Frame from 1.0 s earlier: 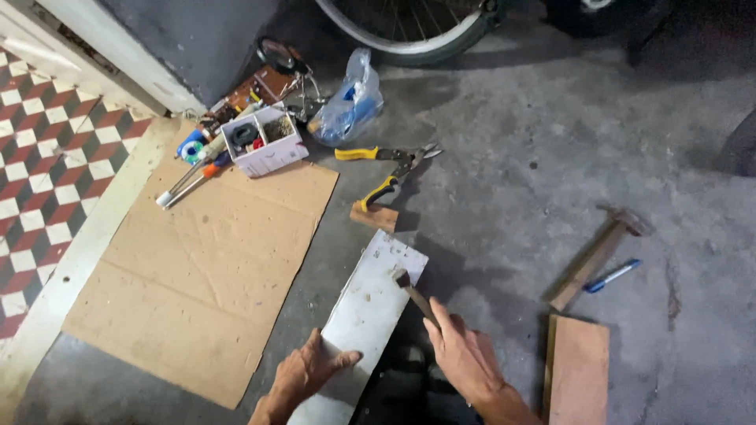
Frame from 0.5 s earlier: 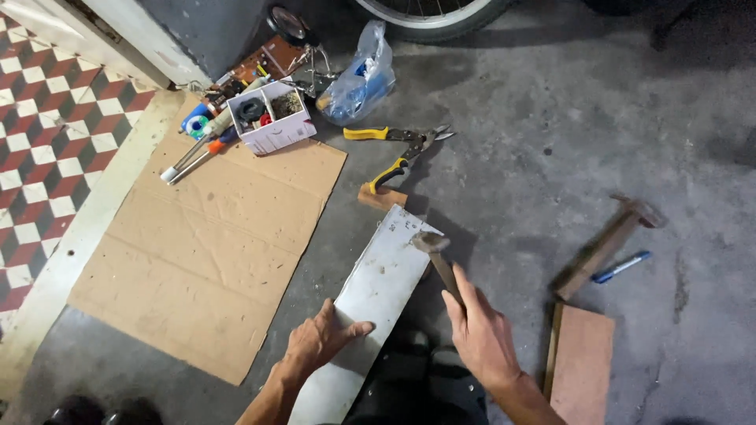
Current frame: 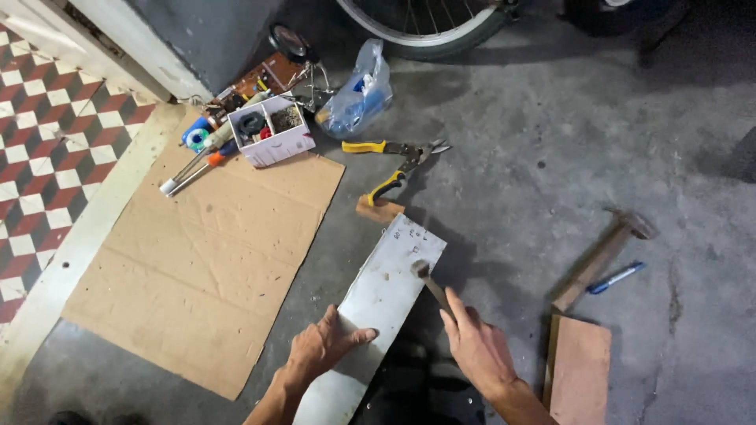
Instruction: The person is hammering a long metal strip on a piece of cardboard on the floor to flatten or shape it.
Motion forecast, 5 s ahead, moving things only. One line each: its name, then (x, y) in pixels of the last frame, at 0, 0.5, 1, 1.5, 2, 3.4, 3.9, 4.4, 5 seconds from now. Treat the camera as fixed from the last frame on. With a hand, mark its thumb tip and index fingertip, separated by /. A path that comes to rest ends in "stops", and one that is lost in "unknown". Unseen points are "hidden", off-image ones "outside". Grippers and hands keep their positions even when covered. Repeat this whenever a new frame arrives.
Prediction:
small hammer with wooden handle: (436, 292) (440, 295) (438, 289) (430, 290) (439, 291) (434, 309) (428, 310) stops
long pale gray metal strip: (371, 315) (369, 319) (367, 313) (366, 309) (374, 310) (371, 311) (367, 312) (364, 320) (358, 326)
left hand: (372, 338)/(335, 327) (372, 334)/(333, 323) (374, 328)/(336, 317) (376, 322)/(337, 313) (380, 314)/(340, 299) (379, 312)/(338, 294) (374, 325)/(333, 311) (369, 337)/(331, 329) (362, 352)/(322, 341)
right hand: (448, 320)/(453, 290) (447, 321)/(454, 295) (444, 319)/(452, 294) (443, 324)/(450, 298) (446, 320)/(456, 294) (443, 334)/(452, 311) (439, 339)/(448, 315) (438, 332)/(449, 324) (439, 336)/(452, 329)

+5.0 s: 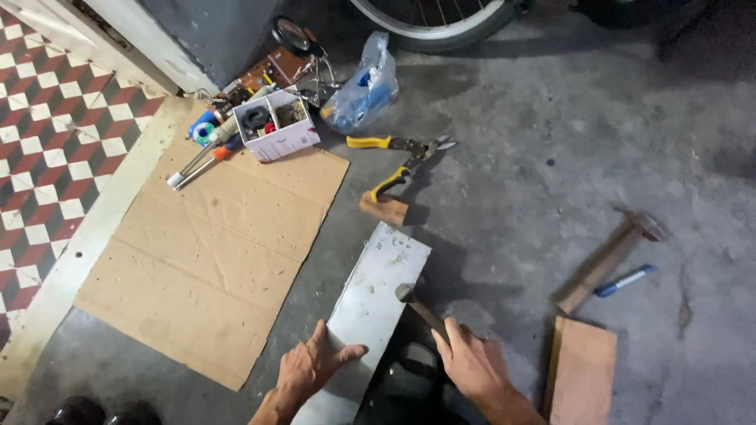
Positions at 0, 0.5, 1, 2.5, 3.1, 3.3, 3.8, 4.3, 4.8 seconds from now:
small hammer with wooden handle: (425, 315) (428, 312) (435, 317) (427, 314) (439, 297) (436, 287) (431, 294) (432, 306) (474, 327)
long pale gray metal strip: (359, 327) (360, 334) (360, 337) (356, 341) (353, 340) (352, 343) (351, 348) (358, 344) (370, 340)
left hand: (363, 353)/(323, 342) (358, 365)/(313, 336) (358, 367)/(315, 340) (356, 376)/(310, 348) (352, 378)/(308, 352) (349, 381)/(312, 366) (351, 380)/(311, 360) (358, 376)/(319, 360) (368, 371)/(329, 352)
right hand: (440, 337)/(453, 330) (438, 332)/(452, 326) (440, 333)/(455, 330) (440, 334)/(455, 329) (447, 321)/(462, 321) (444, 317)/(460, 318) (439, 318)/(455, 322) (442, 329)/(458, 330) (487, 361)/(494, 350)

